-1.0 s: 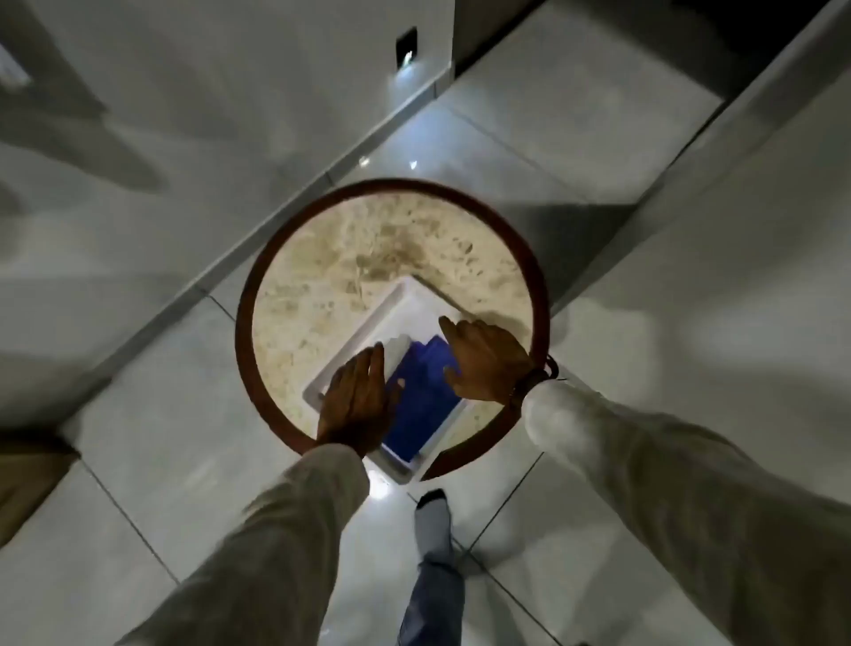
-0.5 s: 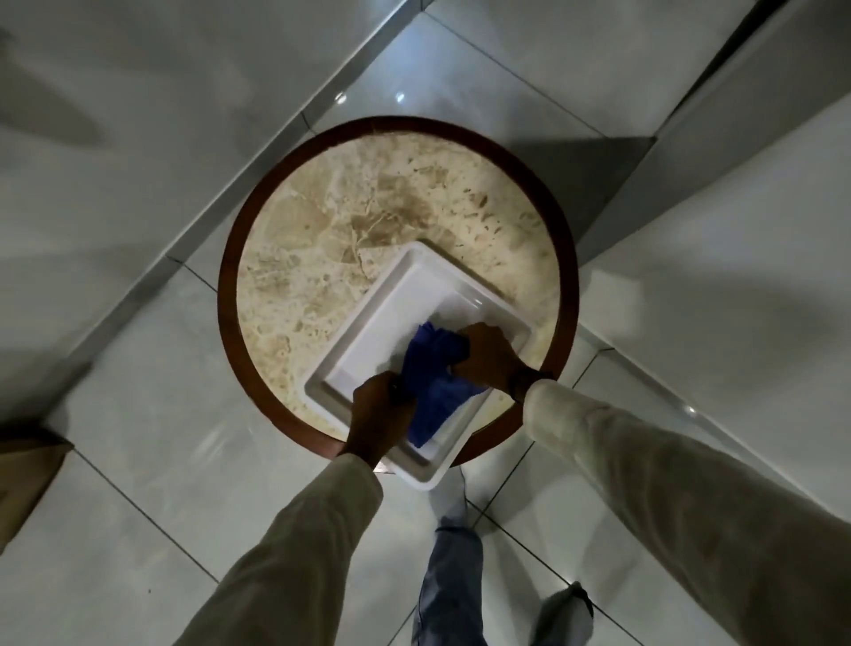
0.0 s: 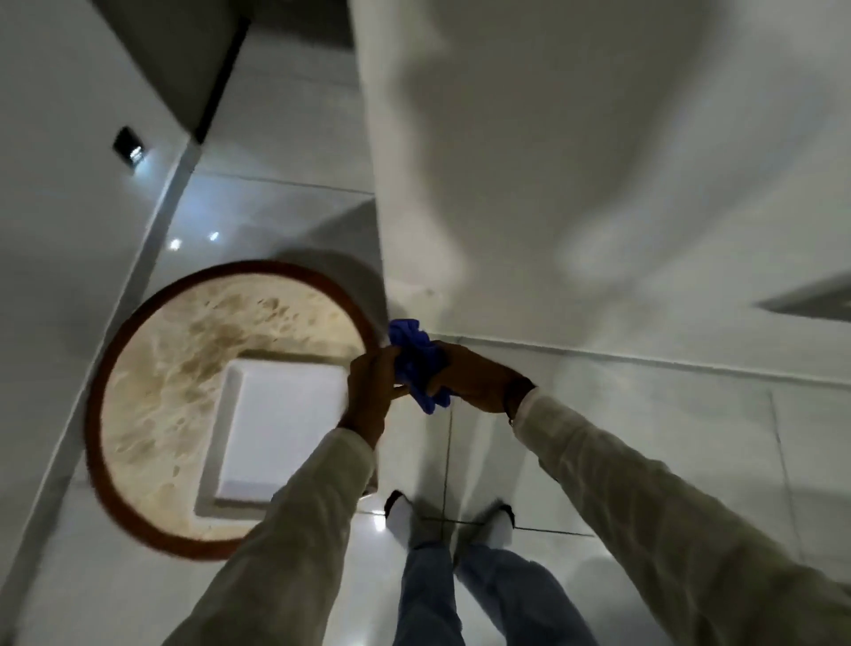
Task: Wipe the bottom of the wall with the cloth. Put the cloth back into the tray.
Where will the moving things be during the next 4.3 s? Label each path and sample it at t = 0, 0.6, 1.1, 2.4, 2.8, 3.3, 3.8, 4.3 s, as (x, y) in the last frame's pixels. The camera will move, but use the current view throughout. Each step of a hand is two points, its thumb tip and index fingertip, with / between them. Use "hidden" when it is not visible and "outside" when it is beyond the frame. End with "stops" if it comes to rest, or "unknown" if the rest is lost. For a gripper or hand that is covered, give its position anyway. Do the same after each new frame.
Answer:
blue cloth: (418, 364) (582, 400) (528, 368) (531, 353) (514, 353) (480, 357) (553, 372) (502, 330)
left hand: (397, 354)/(411, 357) (552, 356)/(562, 339) (530, 342)/(554, 339) (527, 340)/(553, 342) (527, 340)/(554, 342) (527, 338)/(552, 340) (553, 363)/(558, 367) (484, 327)/(475, 323)
right hand: (431, 393)/(415, 375) (578, 404)/(582, 397) (519, 373)/(529, 364) (524, 354)/(526, 349) (511, 355)/(511, 351) (476, 362)/(474, 356) (554, 383)/(550, 366) (536, 318)/(524, 318)

